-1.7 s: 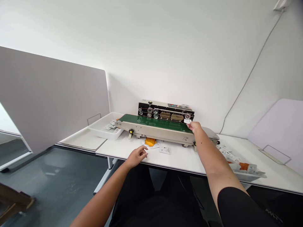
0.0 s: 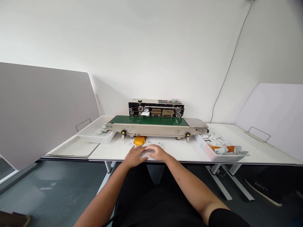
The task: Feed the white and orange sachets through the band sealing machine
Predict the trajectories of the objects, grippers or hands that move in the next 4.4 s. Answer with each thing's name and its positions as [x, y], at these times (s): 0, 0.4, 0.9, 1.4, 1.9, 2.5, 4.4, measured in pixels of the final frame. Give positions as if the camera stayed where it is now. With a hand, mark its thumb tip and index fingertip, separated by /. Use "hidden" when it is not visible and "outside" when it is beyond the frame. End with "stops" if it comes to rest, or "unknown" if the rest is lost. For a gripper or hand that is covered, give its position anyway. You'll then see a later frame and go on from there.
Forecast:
white sachet: [147, 152] [147, 153] [144, 151] [144, 151] [144, 152] [144, 157] [171, 115]
left hand: [146, 159]/[148, 148] [145, 158]/[148, 155] [144, 154]/[147, 153] [141, 151]/[141, 149] [141, 152]/[139, 149] [142, 154]/[139, 151] [141, 153]/[141, 147]
right hand: [148, 155]/[144, 151] [147, 155]/[145, 147] [146, 152]/[144, 149] [149, 151]/[150, 153] [149, 152]/[146, 147] [148, 154]/[147, 153] [173, 112]/[174, 113]

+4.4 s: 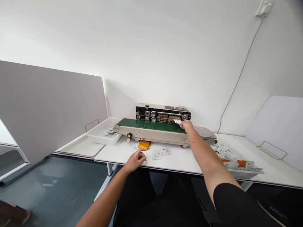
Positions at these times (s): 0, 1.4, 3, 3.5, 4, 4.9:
white sachet: [178, 122] [152, 118] hidden hidden hidden hidden
white sachet: [157, 154] [150, 157] [201, 117] [188, 121] [179, 120] [151, 118]
white sachet: [166, 151] [166, 151] [166, 151] [166, 151] [166, 151] [159, 157]
right hand: [180, 119]/[181, 120] [152, 151]/[150, 154] [199, 121]/[199, 118] [186, 121]/[188, 121] unknown

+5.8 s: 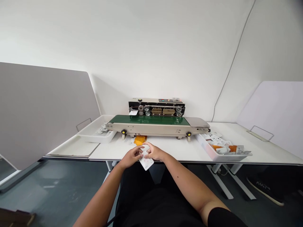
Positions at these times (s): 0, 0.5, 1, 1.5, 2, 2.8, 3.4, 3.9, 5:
white sachet: [146, 161] [148, 164] [145, 161] [153, 133] [187, 110] [168, 114] [157, 115] stops
left hand: [143, 155]/[145, 149] [145, 159]/[145, 157] [142, 154]/[140, 154] [142, 152]/[141, 150] [142, 153]/[141, 151] [142, 153]/[142, 151] [142, 153]/[139, 155] [142, 153]/[140, 155] [140, 150]/[139, 147]
right hand: [144, 158]/[143, 145] [145, 158]/[144, 146] [145, 159]/[144, 155] [156, 133]/[155, 130] [189, 112]/[189, 108] [170, 112]/[171, 112] [140, 148]/[140, 138] [141, 151]/[139, 145] [147, 141]/[146, 139]

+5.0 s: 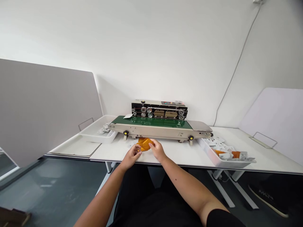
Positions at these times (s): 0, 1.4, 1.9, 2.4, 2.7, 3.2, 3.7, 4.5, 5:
orange sachet: [146, 145] [146, 153] [145, 156] [146, 159] [146, 162] [147, 165] [147, 153] [146, 152] [147, 148]
left hand: [142, 151]/[141, 148] [141, 150]/[141, 147] [141, 151]/[141, 148] [142, 152]/[142, 150] [144, 156]/[146, 151] [145, 157]/[143, 155] [142, 152]/[142, 147] stops
right hand: [149, 143]/[148, 140] [146, 151]/[145, 149] [146, 151]/[145, 149] [146, 151]/[144, 150] [145, 154]/[144, 146] [144, 155]/[143, 148] [146, 151]/[146, 148] [148, 148]/[147, 146] [148, 150]/[150, 139]

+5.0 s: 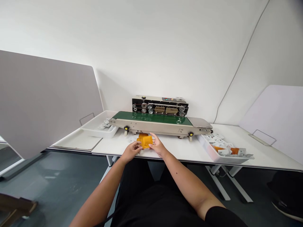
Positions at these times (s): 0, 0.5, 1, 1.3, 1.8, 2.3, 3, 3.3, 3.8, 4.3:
orange sachet: [147, 142] [147, 143] [150, 137] [193, 112] [178, 113] [161, 111] stops
orange sachet: [140, 140] [140, 140] [140, 140] [140, 140] [140, 140] [140, 140] [142, 140] [144, 141] stops
left hand: [143, 147]/[142, 144] [141, 145]/[141, 144] [140, 144]/[140, 142] [140, 144]/[140, 143] [140, 145]/[140, 143] [141, 145]/[141, 144] [141, 145]/[142, 143] [141, 145]/[142, 143] [141, 144]/[141, 139] [141, 145]/[141, 138]
right hand: [148, 145]/[150, 134] [150, 142]/[149, 138] [158, 136]/[157, 132] [194, 114]/[195, 112] [181, 114]/[183, 112] [154, 139]/[150, 136] [140, 148]/[139, 141] [146, 142]/[143, 140] [146, 141]/[146, 138] [147, 140]/[148, 138]

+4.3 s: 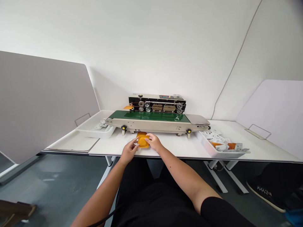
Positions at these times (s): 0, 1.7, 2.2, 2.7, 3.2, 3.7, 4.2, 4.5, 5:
orange sachet: [143, 142] [181, 111] [181, 111] [169, 111] [154, 110] stops
orange sachet: [142, 134] [142, 134] [142, 134] [142, 134] [142, 134] [138, 136] [139, 138] [139, 139] [139, 140]
left hand: [139, 145]/[139, 137] [137, 145]/[137, 141] [137, 145]/[138, 142] stops
right hand: [145, 139]/[146, 137] [183, 112]/[184, 111] [182, 111]/[184, 111] [174, 108]/[176, 109] [141, 150]/[139, 143] [139, 147]/[139, 137] [138, 149]/[137, 139] [140, 147]/[139, 137] [143, 146]/[141, 142]

